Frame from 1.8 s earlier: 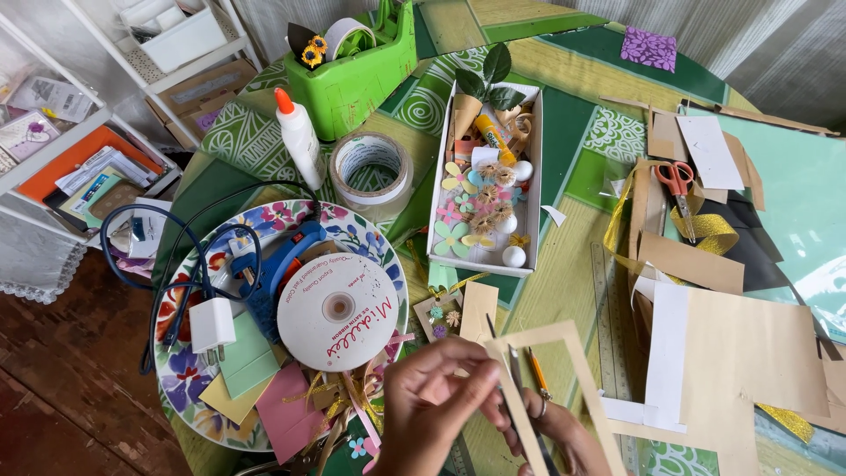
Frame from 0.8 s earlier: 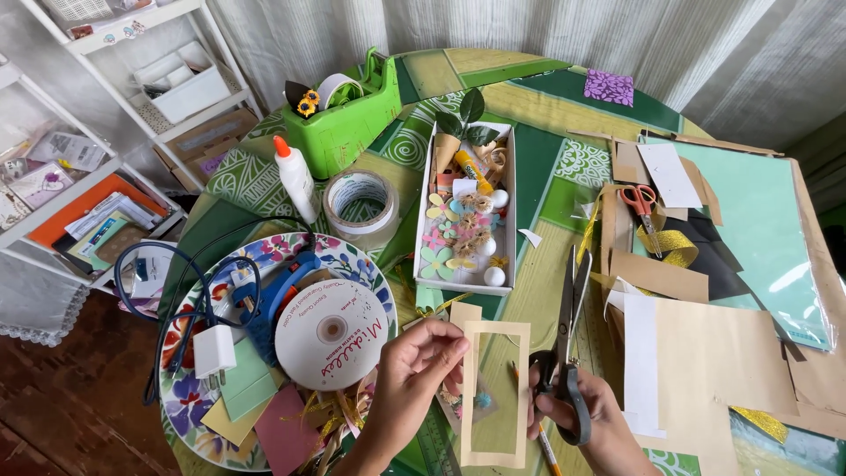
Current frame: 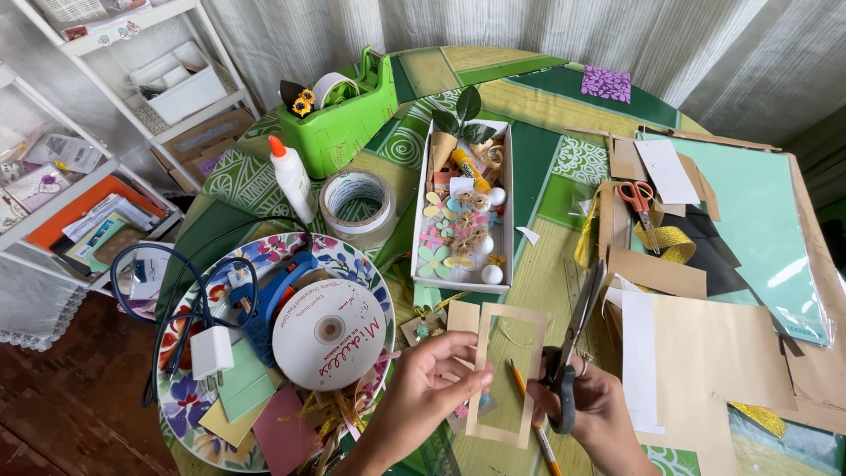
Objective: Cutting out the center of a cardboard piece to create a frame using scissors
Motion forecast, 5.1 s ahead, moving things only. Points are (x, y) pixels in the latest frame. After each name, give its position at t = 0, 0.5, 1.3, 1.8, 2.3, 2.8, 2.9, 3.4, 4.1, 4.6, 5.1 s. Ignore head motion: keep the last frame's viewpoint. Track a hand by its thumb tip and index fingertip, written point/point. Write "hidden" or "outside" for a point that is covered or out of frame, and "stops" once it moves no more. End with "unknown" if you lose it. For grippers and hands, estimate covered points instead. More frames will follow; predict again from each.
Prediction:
beige cardboard frame: (508, 376) (515, 360) (491, 333) (537, 442) (546, 406) (498, 347) (498, 348) (515, 356) (515, 356) (515, 353) (524, 361)
large black-handled scissors: (566, 354) (577, 345) (578, 351) (635, 339) (624, 317) (529, 376) (519, 388) (515, 406) (516, 405) (517, 405) (517, 417)
left hand: (488, 375)/(485, 343) (484, 371)/(490, 353) (465, 349)/(463, 345) (475, 373)/(492, 377) (507, 416)/(514, 423) (466, 384)/(483, 378) (467, 386)/(479, 381) (475, 391)/(479, 353) (478, 391)/(481, 352) (479, 388)/(484, 354) (488, 389)/(495, 351)
right hand: (530, 393)/(542, 391) (541, 374)/(544, 363) (534, 395)/(538, 368) (594, 386)/(589, 381) (604, 343)/(587, 338) (521, 416)/(492, 412) (511, 438)/(491, 404) (483, 441)/(485, 450) (497, 450)/(478, 414) (494, 456)/(490, 447) (485, 448)/(485, 447)

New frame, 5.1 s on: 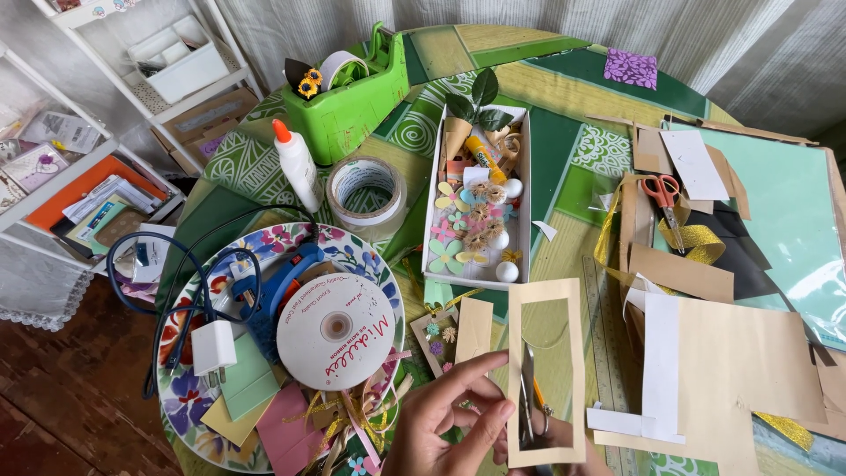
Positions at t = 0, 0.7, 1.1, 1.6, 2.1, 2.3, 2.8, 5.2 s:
beige cardboard frame: (547, 374) (525, 365) (515, 365) (499, 347) (500, 333) (499, 358) (496, 331) (510, 340)
large black-handled scissors: (530, 423) (510, 427) (521, 413) (510, 415) (507, 421) (506, 423) (507, 423) (509, 434)
left hand: (507, 403)/(515, 360) (493, 388)/(496, 390) (484, 380)/(484, 350) (472, 371)/(467, 358) (479, 396)/(472, 339) (480, 401)/(465, 343) (470, 386)/(462, 341) (485, 404)/(478, 353)
right hand: (497, 455)/(496, 453) (507, 467)/(498, 437) (533, 434)/(511, 433) outside/(484, 464) (516, 411)/(484, 442) (516, 422)/(479, 445) (507, 426)/(479, 447) (507, 426)/(495, 443)

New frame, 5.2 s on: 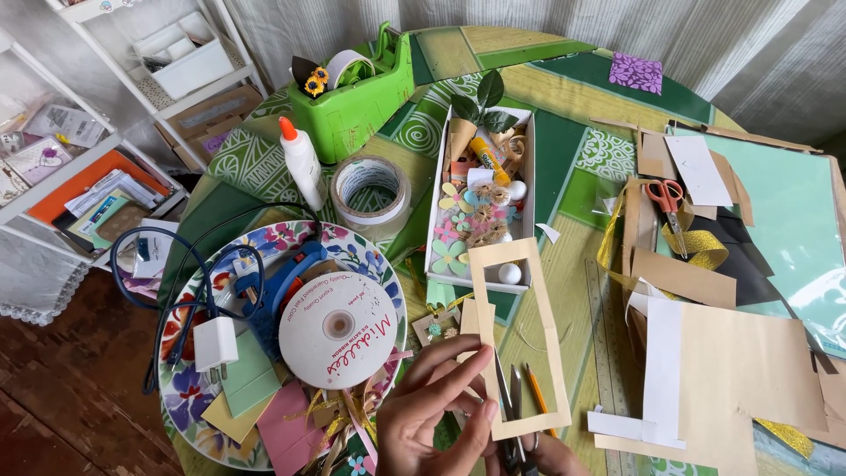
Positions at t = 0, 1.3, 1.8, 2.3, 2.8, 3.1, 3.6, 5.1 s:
right hand: (510, 426)/(497, 442) (503, 422)/(486, 443) (498, 441)/(485, 449) (493, 446)/(490, 451) (489, 461)/(484, 468) (492, 472)/outside (495, 471)/outside outside

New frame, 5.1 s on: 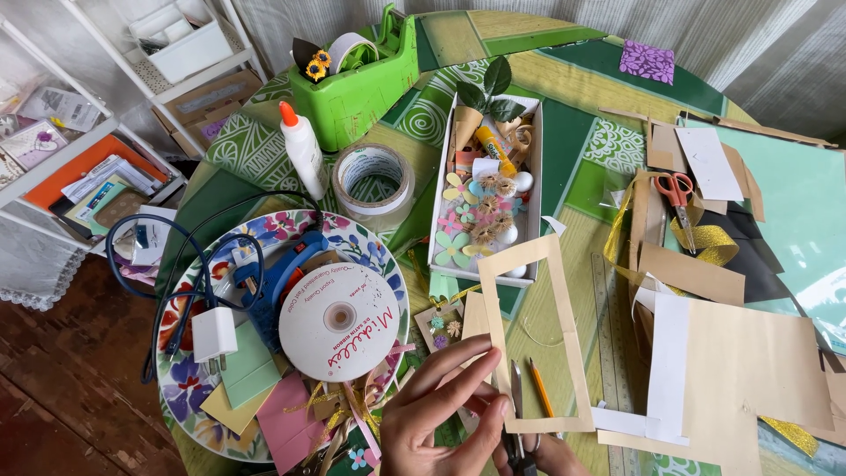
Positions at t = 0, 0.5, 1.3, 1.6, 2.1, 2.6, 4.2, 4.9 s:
beige cardboard frame: (535, 337) (536, 335) (521, 338) (531, 343) (532, 348) (533, 347) (527, 366) (542, 377)
left hand: (502, 398)/(496, 355) (503, 396)/(497, 353) (483, 381)/(482, 347) (493, 387)/(489, 351) (494, 390)/(492, 358) (494, 392)/(490, 355) (486, 385)/(479, 345) (499, 388)/(494, 343)
right hand: (500, 470)/outside (503, 473)/outside (498, 457)/outside (498, 456)/outside (502, 455)/outside (500, 459)/outside (500, 456)/outside (503, 446)/(498, 474)

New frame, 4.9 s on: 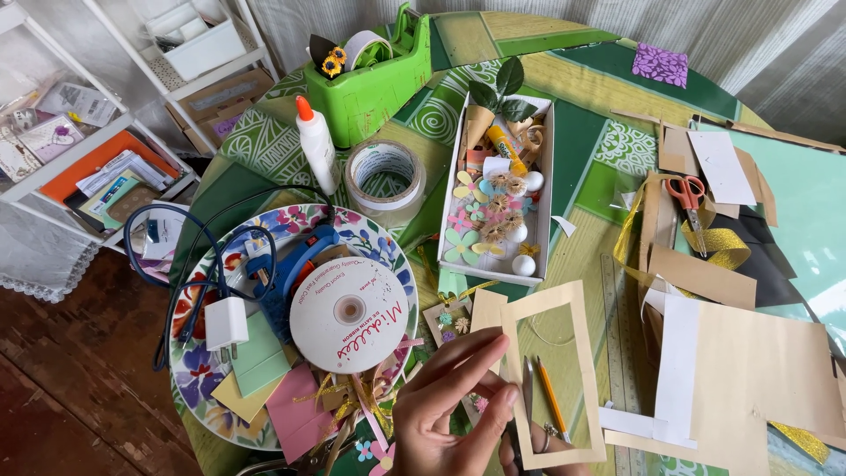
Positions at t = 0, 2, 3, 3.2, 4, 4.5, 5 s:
beige cardboard frame: (553, 377) (557, 401) (570, 406) (568, 406) (553, 410) (559, 414) (559, 415)
large black-handled scissors: (527, 436) (527, 430) (534, 425) (534, 425) (517, 425) (523, 420) (524, 417)
left hand: (508, 387)/(504, 341) (509, 389)/(505, 342) (523, 396)/(518, 344) (525, 397)/(521, 345) (498, 369)/(499, 378) (505, 374)/(507, 389) (507, 374)/(509, 390)
right hand: (508, 448)/(503, 475) (503, 454)/outside (512, 465)/(503, 453) (513, 463)/(504, 451) (497, 462)/outside (504, 456)/(518, 474) (504, 455)/(515, 473)

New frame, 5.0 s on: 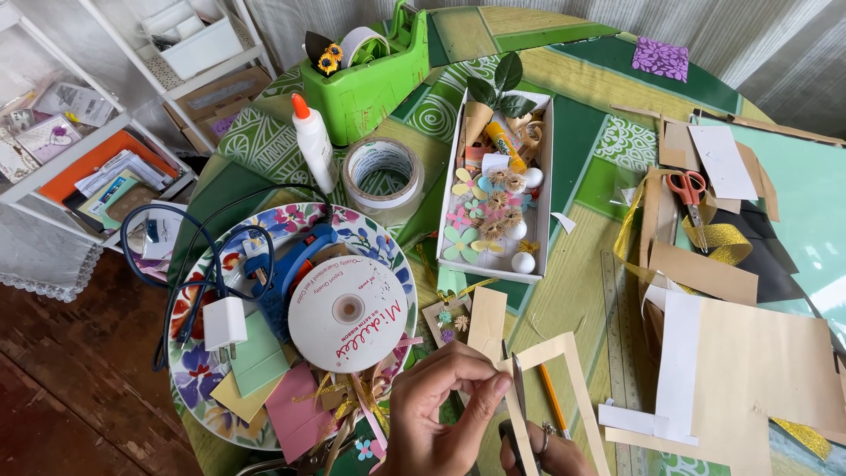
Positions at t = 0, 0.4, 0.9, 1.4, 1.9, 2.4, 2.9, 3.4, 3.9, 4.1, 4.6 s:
beige cardboard frame: (555, 418) (555, 417) (554, 417) (549, 398) (470, 396) (475, 391) (454, 370) (464, 395) (478, 398) stops
large black-handled scissors: (522, 418) (522, 418) (515, 415) (517, 424) (527, 419) (532, 411) (545, 431) (535, 423) (530, 416) stops
left hand: (502, 377)/(505, 392) (503, 377)/(504, 392) (488, 370)/(490, 383) (464, 358)/(473, 348) (459, 339)/(476, 334) (477, 347)/(484, 334) (448, 333)/(460, 316) (473, 349)/(477, 357) (485, 358)/(488, 371) stops
right hand: (502, 456)/(514, 474) (503, 458)/(513, 473) outside/(500, 465) (506, 430)/(498, 454) (543, 472)/(530, 415) (536, 462)/(523, 429) outside/(558, 431) outside/(526, 460) (528, 475)/(520, 454) outside/(520, 454) (520, 469)/(518, 453)

